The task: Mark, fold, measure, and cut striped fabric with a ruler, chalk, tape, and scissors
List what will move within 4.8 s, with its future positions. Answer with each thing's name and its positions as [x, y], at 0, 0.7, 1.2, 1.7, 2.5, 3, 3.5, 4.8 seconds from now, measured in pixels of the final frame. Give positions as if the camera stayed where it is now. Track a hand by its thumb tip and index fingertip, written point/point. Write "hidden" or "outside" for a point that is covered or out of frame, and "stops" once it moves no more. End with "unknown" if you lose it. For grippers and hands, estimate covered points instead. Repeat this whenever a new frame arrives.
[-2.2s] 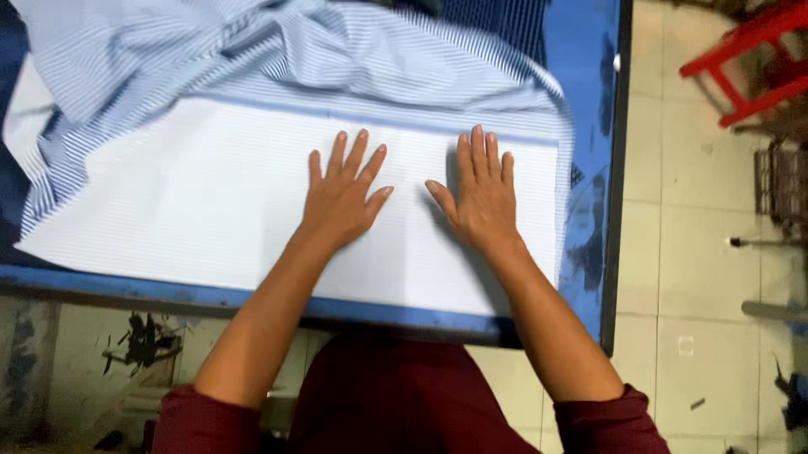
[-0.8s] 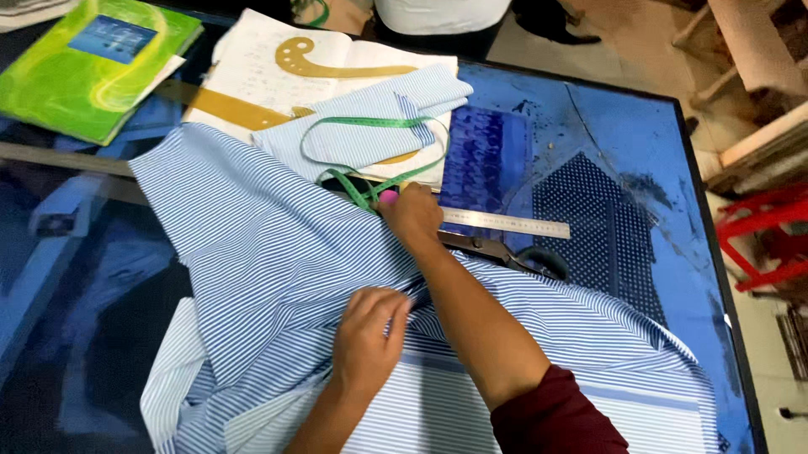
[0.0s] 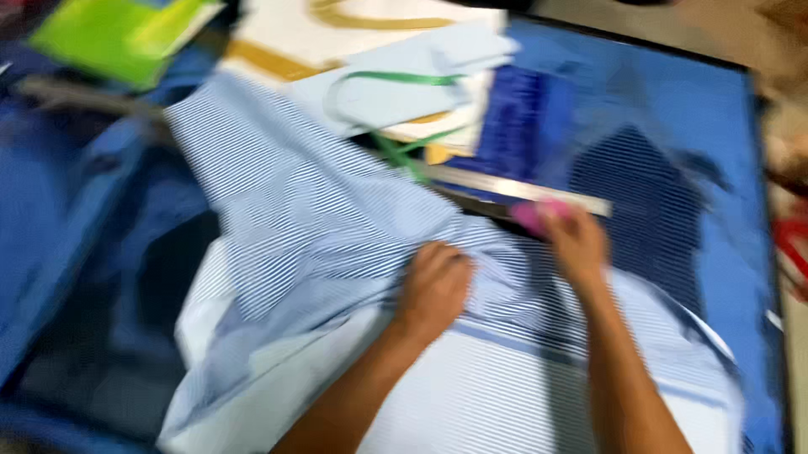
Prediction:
pink tailor's chalk: [533, 216] [445, 382] [186, 409] [51, 312] outside outside outside outside
clear plastic ruler: hidden hidden hidden hidden [59, 314] outside outside outside
left hand: [473, 268]/[472, 263] [420, 398]/[424, 394] [160, 336]/[163, 329] [176, 175]/[165, 147] [27, 408]/[14, 363] outside unknown
right hand: [533, 212]/[539, 219] [453, 367]/[451, 352] [234, 382]/[239, 373] [121, 312]/[138, 305] [42, 342]/[55, 314] outside outside outside

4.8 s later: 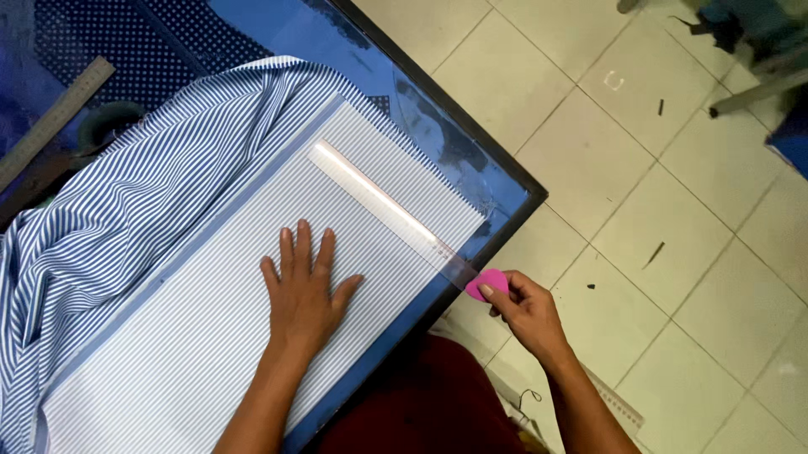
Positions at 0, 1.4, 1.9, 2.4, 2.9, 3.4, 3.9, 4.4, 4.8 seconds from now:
pink tailor's chalk: [489, 285] [507, 266] [499, 254] [508, 249] [511, 248] [514, 243] [515, 245] [422, 133] [392, 120]
clear plastic ruler: [470, 280] [486, 245] [479, 241] [473, 238] [475, 234] [474, 224] [475, 226] [434, 195] [424, 189]
left hand: [360, 277]/[328, 232] [402, 173]/[367, 133] [388, 161]/[352, 120] [387, 160]/[351, 116] [388, 161]/[354, 113] [412, 175]/[357, 108] [410, 175]/[356, 111] [411, 175]/[389, 147] [413, 182]/[386, 143]
right hand: [484, 287]/[486, 284] [503, 268]/[501, 267] [494, 255]/[493, 252] [504, 249]/[502, 251] [507, 248]/[505, 249] [511, 244]/[508, 245] [512, 244]/[510, 244] [416, 141]/[422, 126] [389, 127]/[392, 105]

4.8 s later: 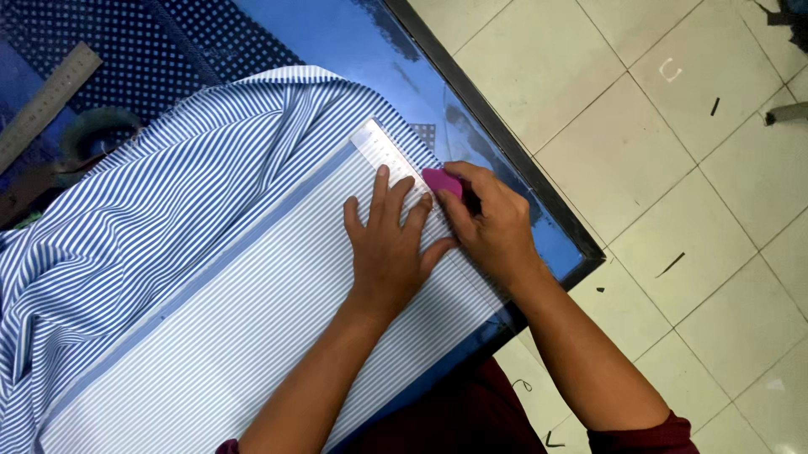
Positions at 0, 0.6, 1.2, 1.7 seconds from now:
pink tailor's chalk: [442, 183] [414, 153] [467, 212] [554, 317]
clear plastic ruler: [467, 259] [465, 260] [478, 260] [500, 295]
left hand: [453, 242]/[428, 199] [456, 242]/[426, 206] [485, 265]/[460, 239] [492, 285]/[459, 241]
right hand: [437, 189]/[444, 166] [411, 162]/[412, 140] [464, 221]/[474, 198] [554, 321]/[549, 300]

